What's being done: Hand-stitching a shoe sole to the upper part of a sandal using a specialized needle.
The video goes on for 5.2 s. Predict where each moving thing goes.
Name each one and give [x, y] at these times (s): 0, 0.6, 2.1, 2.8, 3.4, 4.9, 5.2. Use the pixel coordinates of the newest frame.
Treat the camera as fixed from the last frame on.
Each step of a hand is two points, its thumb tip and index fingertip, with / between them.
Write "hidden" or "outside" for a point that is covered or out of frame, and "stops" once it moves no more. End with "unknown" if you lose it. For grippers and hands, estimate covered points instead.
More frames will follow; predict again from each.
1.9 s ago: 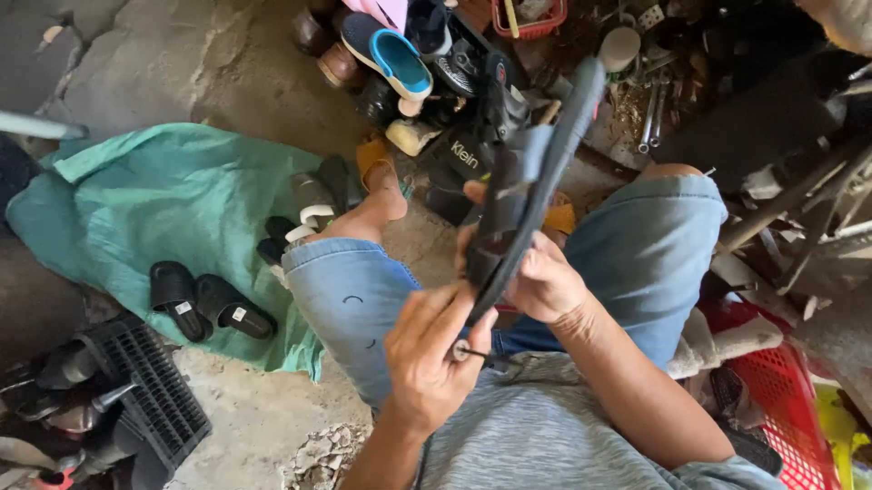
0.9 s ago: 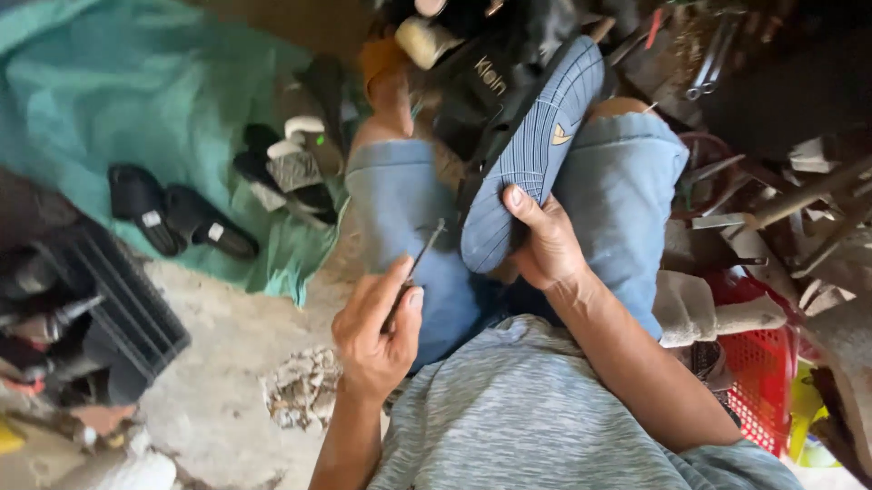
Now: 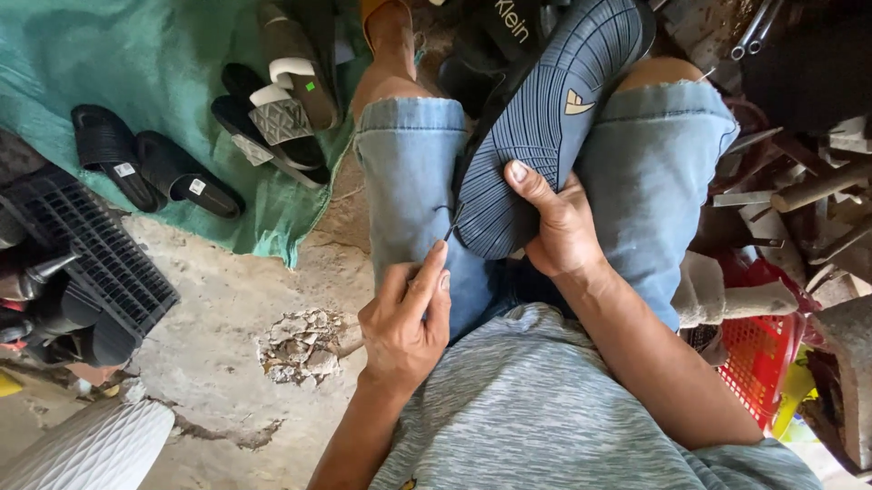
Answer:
black strapped sandal with gold sole logo: [548, 125] [548, 126] [554, 111] [542, 174] [541, 164] [529, 251] [527, 268]
thin metal grooving tool: [444, 242] [448, 240] [478, 161] [467, 236] [487, 190] [456, 261] [434, 281]
left hand: [439, 275]/[443, 246] [442, 278]/[448, 248] [470, 201]/[485, 166] [463, 274]/[465, 243] [484, 232]/[484, 198] [528, 287]/[483, 250] [523, 299]/[478, 190]
right hand: [509, 156]/[517, 157] [509, 156]/[521, 155] [504, 150]/[519, 144] [500, 233]/[503, 214] [496, 232]/[494, 217] [509, 342]/[500, 305] [515, 346]/[502, 300]

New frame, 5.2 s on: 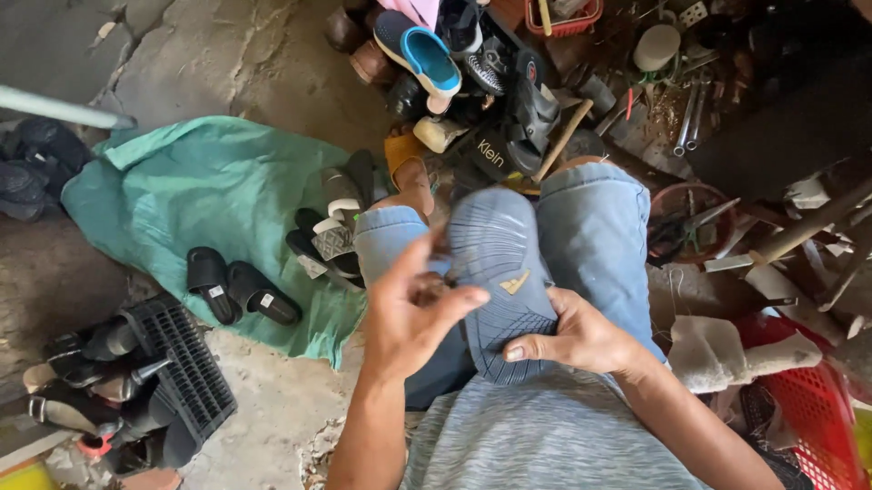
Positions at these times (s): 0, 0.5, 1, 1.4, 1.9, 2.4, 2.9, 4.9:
black strapped sandal with gold sole logo: [499, 286] [413, 266] [422, 272] [479, 240] [560, 200] [579, 172] [599, 171] [640, 182]
thin metal grooving tool: [429, 289] [306, 234] [324, 222] [402, 176] [527, 221] [551, 283] [576, 281] [611, 281]
left hand: [488, 294]/[452, 230] [335, 241]/[355, 245] [363, 250]/[380, 210] [443, 217]/[443, 195] [516, 251]/[517, 219] [537, 316]/[542, 280] [562, 327]/[565, 291] [594, 317]/[605, 282]
right hand: [508, 360]/[493, 323] [518, 361]/[503, 347] [506, 380]/[523, 374] [520, 363]/[535, 369] [532, 285]/[524, 298] [545, 246]/[521, 277] [564, 242]/[526, 272] [587, 270]/[532, 278]

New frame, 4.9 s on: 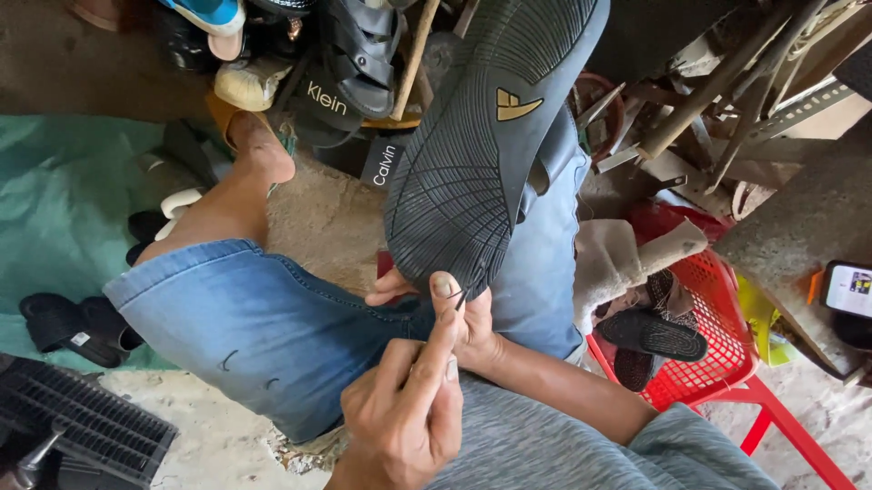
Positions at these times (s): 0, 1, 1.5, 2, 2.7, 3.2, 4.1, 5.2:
black strapped sandal with gold sole logo: [488, 136] [487, 130] [482, 129] [476, 118] [459, 125] [480, 102] [257, 409] [285, 429]
thin metal grooving tool: [458, 310] [477, 262] [480, 241] [491, 196] [512, 143] [544, 95] [124, 437] [128, 419]
left hand: [443, 365]/[450, 315] [470, 324]/[474, 275] [470, 305]/[479, 259] [483, 269]/[485, 215] [478, 206]/[505, 158] [521, 160]/[543, 109] [118, 479]/[32, 379] [178, 416]/[162, 391]
right hand: [443, 275]/[393, 285] [430, 311]/[387, 265] [424, 297]/[376, 272] [434, 286]/[396, 259] [441, 261]/[419, 236] [444, 263]/[428, 234] [401, 455]/[388, 457] [286, 368]/[272, 358]

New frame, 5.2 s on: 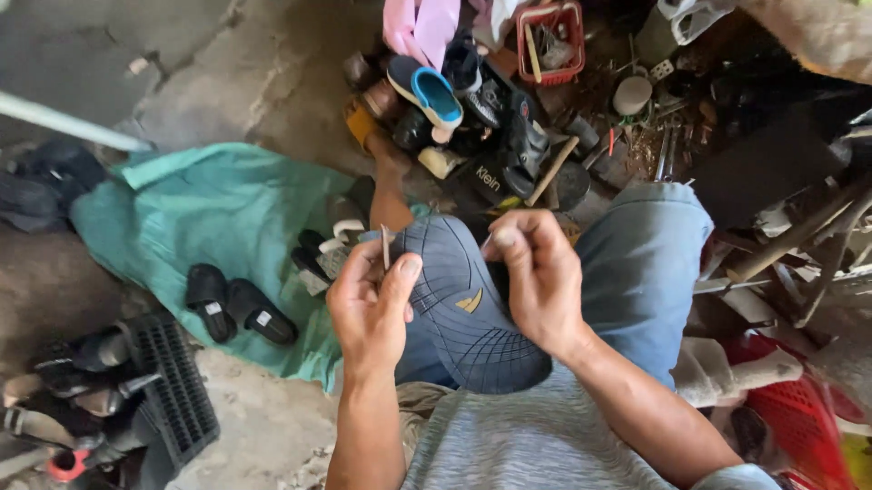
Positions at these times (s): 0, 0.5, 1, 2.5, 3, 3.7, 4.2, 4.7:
black strapped sandal with gold sole logo: [463, 302] [434, 293] [491, 224] [693, 178] [625, 228] [644, 279] [571, 243] [493, 269]
thin metal grooving tool: [386, 252] [320, 238] [437, 300] [382, 249] [442, 211] [488, 259] [465, 246] [426, 223]
black Calvin slide: [493, 234] [493, 234] [493, 234] [493, 234] [493, 234] [499, 263] [473, 264] [468, 227]
left hand: [415, 258]/[405, 247] [350, 244]/[348, 253] [476, 295]/[479, 271] [399, 253]/[405, 253] [458, 214]/[464, 223] [498, 267]/[489, 262] [466, 249]/[466, 259] [444, 226]/[445, 237]
right hand: [510, 229]/[496, 229] [556, 182]/[559, 156] [540, 186]/[500, 187] [764, 138]/[760, 136] [641, 180]/[648, 166] [666, 209]/[682, 202] [577, 202]/[586, 190] [528, 176]/[526, 193]

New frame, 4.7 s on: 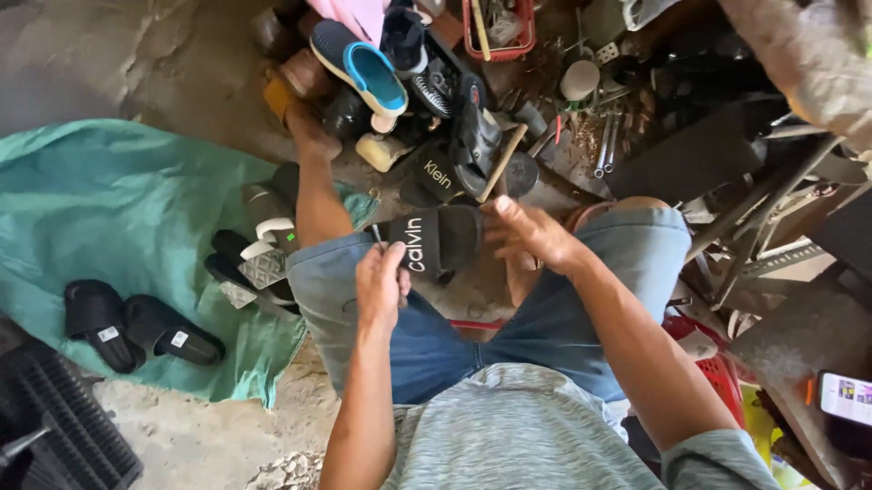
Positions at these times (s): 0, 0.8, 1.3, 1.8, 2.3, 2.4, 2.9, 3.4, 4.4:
thin metal grooving tool: [379, 242] [388, 201] hidden hidden hidden hidden hidden hidden hidden
black Calvin slide: [425, 241] [551, 101] [536, 117] [530, 114] [540, 100] [540, 100] [479, 197] [505, 393] [517, 323]
black Klein slide: [433, 174] [433, 174] [470, 195] stops
left hand: [400, 245]/[402, 255] [406, 203]/[399, 203] [455, 224]/[436, 234] [436, 199]/[431, 190] [438, 173]/[423, 167] [440, 193]/[428, 189] [398, 267]/[410, 244] [345, 433]/[314, 309] [439, 310]/[384, 204]
right hand: [497, 200]/[488, 206] [606, 86]/[601, 99] [561, 113]/[575, 102] [548, 118]/[559, 98] [581, 99]/[586, 90] [594, 95]/[593, 96] [606, 165]/[583, 159] [643, 402]/[604, 358] [594, 398]/[561, 331]

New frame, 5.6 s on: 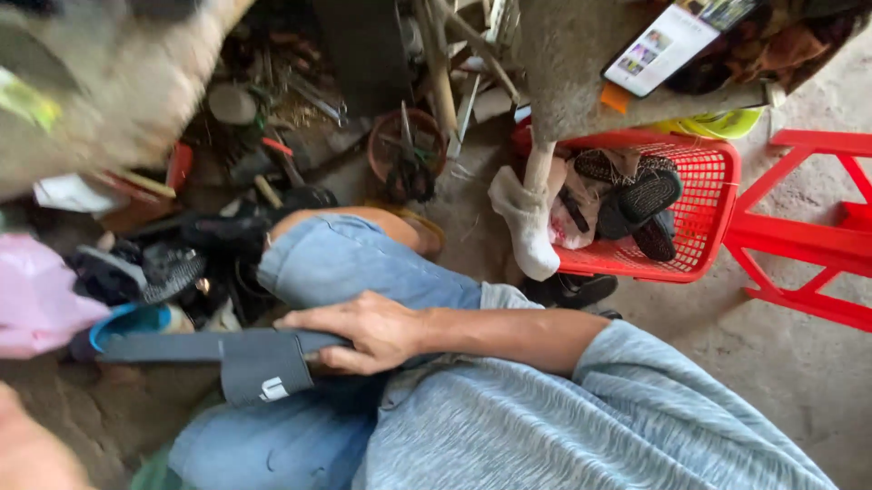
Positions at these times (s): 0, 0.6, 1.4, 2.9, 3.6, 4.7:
black Calvin slide: [232, 354] [282, 396] [247, 436] outside [301, 418] [303, 392]
stitching awl with round handle: hidden [269, 464] outside outside [292, 471] [301, 452]
off-white towel: [527, 218] [527, 218] [524, 198] [318, 295] stops
right hand: [316, 351]/[283, 316] [360, 410]/[326, 381] [534, 259]/[525, 244] [295, 480]/[284, 416] [341, 474]/[312, 383] [340, 434]/[324, 380]

